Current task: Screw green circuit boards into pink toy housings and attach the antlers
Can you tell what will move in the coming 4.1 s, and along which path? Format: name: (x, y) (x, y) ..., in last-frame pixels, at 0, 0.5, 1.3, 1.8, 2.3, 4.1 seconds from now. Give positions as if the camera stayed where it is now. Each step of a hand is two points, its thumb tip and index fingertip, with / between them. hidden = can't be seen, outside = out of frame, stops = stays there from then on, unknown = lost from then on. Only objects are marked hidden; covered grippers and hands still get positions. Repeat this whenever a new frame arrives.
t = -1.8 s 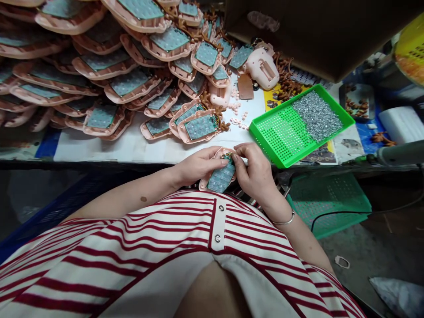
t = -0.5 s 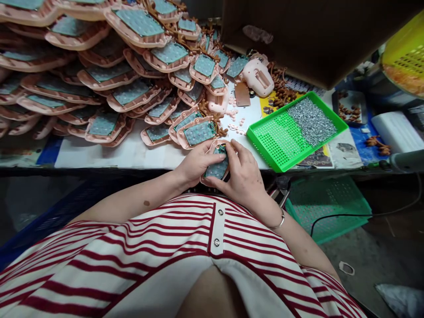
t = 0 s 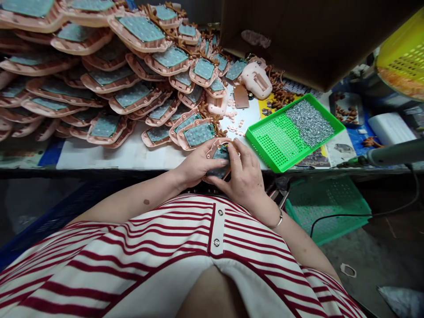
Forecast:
pink toy housing with green circuit board: (219, 161) (222, 162) (221, 160) (219, 157) (218, 157) (239, 161)
left hand: (231, 162)/(231, 141) (231, 165)/(234, 148) (235, 156)/(235, 149) (231, 154)/(232, 147) (231, 153)/(230, 147) (254, 159)/(252, 149)
right hand: (208, 177)/(225, 141) (210, 176)/(226, 145) (214, 169)/(226, 142) (221, 166)/(226, 140) (220, 166)/(224, 139) outside

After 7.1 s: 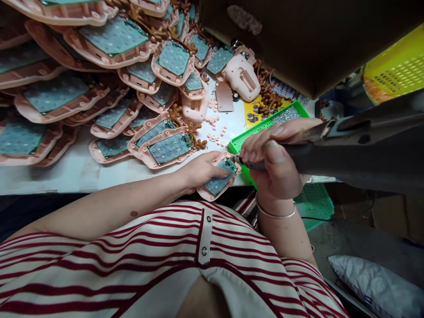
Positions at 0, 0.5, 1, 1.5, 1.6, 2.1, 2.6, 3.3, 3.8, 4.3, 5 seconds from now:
pink toy housing with green circuit board: (219, 177) (219, 177) (220, 176) (217, 173) (217, 173) (215, 169) (214, 169) (215, 170) (213, 173) (196, 175) (191, 176)
grey electric screwdriver: (351, 152) (370, 129) (368, 140) (365, 152) (365, 152) hidden hidden (317, 237) (363, 249) hidden hidden
left hand: (232, 176)/(233, 165) (234, 175)/(232, 165) (236, 174)/(232, 163) (232, 169)/(229, 159) (232, 169)/(229, 158) (226, 169)/(224, 157) (226, 167)/(225, 157) (225, 167)/(224, 157) (226, 172)/(229, 158) (206, 178)/(212, 157) (203, 183)/(215, 169)
right hand: (259, 148)/(253, 131) (300, 124)/(305, 108) unknown

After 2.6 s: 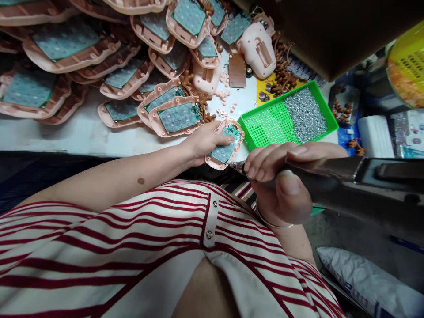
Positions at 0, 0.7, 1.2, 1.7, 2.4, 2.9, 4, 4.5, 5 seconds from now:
pink toy housing with green circuit board: (225, 145) (225, 145) (224, 147) (208, 147) (202, 147) (207, 138) (212, 152) stops
grey electric screwdriver: hidden (348, 170) (390, 188) hidden hidden hidden hidden hidden hidden
left hand: (237, 142)/(236, 134) (236, 143)/(235, 133) (237, 146)/(240, 134) (218, 149)/(224, 131) (215, 153)/(227, 141) (221, 133)/(227, 125) (218, 153)/(230, 144) stops
right hand: (273, 180)/(298, 158) (258, 163)/(263, 148) (378, 176)/(389, 150) (274, 158)/(289, 139) (231, 132)/(230, 122) (283, 88)/(285, 85) (291, 52)/(298, 46) (281, 96)/(294, 84) (308, 77)/(309, 63)

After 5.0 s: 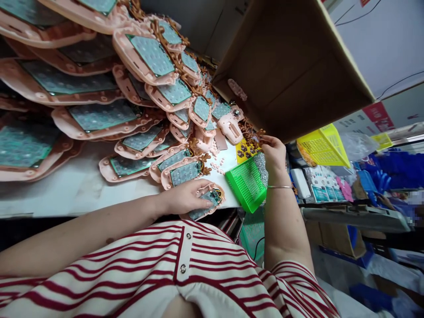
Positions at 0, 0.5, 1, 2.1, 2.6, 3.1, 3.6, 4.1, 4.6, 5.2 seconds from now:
pink toy housing with green circuit board: (204, 202) (199, 203) (210, 210) (199, 215) (199, 219) (197, 220) (198, 224) stops
brown toy antlers: (260, 137) (235, 167) hidden (231, 192) (222, 196) (224, 202) (219, 209) (219, 213) stops
left hand: (214, 205)/(220, 192) (213, 206)/(217, 191) (213, 220)/(223, 208) (217, 217)/(215, 201) (216, 222)/(215, 203) (212, 225)/(212, 207) (212, 230)/(213, 210) (208, 230)/(212, 210) (209, 230)/(212, 213) (210, 232)/(211, 215)
right hand: (261, 146)/(261, 137) (239, 173)/(242, 168) (218, 189)/(217, 192) (232, 198)/(230, 195) (224, 204)/(221, 200) (224, 206)/(229, 188) (219, 213)/(221, 200) (217, 219)/(220, 206) (218, 216)/(222, 207) (218, 218)/(218, 209)

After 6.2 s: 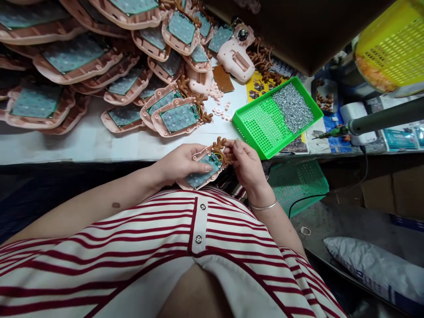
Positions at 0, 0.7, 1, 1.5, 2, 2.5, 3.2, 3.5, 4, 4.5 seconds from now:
pink toy housing with green circuit board: (202, 170) (205, 163) (205, 163) (208, 166) (205, 170) (203, 168) (207, 170) (168, 113) (169, 95) (171, 103)
brown toy antlers: (223, 149) (220, 138) (221, 136) (227, 139) (227, 143) (225, 143) (226, 144) (191, 85) hidden hidden
left hand: (218, 170)/(217, 164) (224, 159)/(221, 143) (221, 158)/(222, 148) (224, 162)/(225, 156) (223, 166)/(225, 159) (220, 165)/(221, 160) (225, 173)/(224, 158) (184, 102)/(175, 66) (171, 90)/(174, 73) (214, 130)/(222, 123)
right hand: (232, 139)/(223, 145) (216, 164)/(216, 144) (233, 158)/(235, 137) (236, 146)/(239, 138) (233, 150)/(237, 145) (246, 140)/(234, 140) (226, 144)/(225, 136) (239, 143)/(238, 138) (238, 136)/(235, 139) (237, 72)/(248, 59)

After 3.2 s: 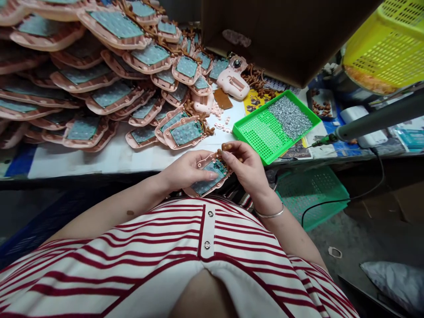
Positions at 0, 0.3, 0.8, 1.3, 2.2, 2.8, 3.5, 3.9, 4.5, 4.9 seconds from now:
pink toy housing with green circuit board: (208, 175) (175, 129) (177, 115) (177, 122) stops
brown toy antlers: (224, 152) (193, 106) hidden hidden hidden hidden hidden hidden hidden hidden
pink toy housing with wired board and speaker: (233, 84) (233, 84) (233, 84) (235, 80) (233, 69) (181, 112) (155, 78) (167, 99) (204, 150) (206, 153)
left hand: (224, 176)/(224, 165) (187, 119)/(181, 94) (178, 112)/(181, 99) (214, 141)/(221, 134) unknown
right hand: (223, 151)/(224, 145) (236, 149)/(235, 146) (234, 143)/(232, 147) (234, 93)/(243, 81) (253, 99)/(226, 80) (218, 120)/(181, 145) (188, 153)/(190, 134) (206, 157)/(210, 135) (214, 149)/(212, 135) (219, 147)/(219, 140)

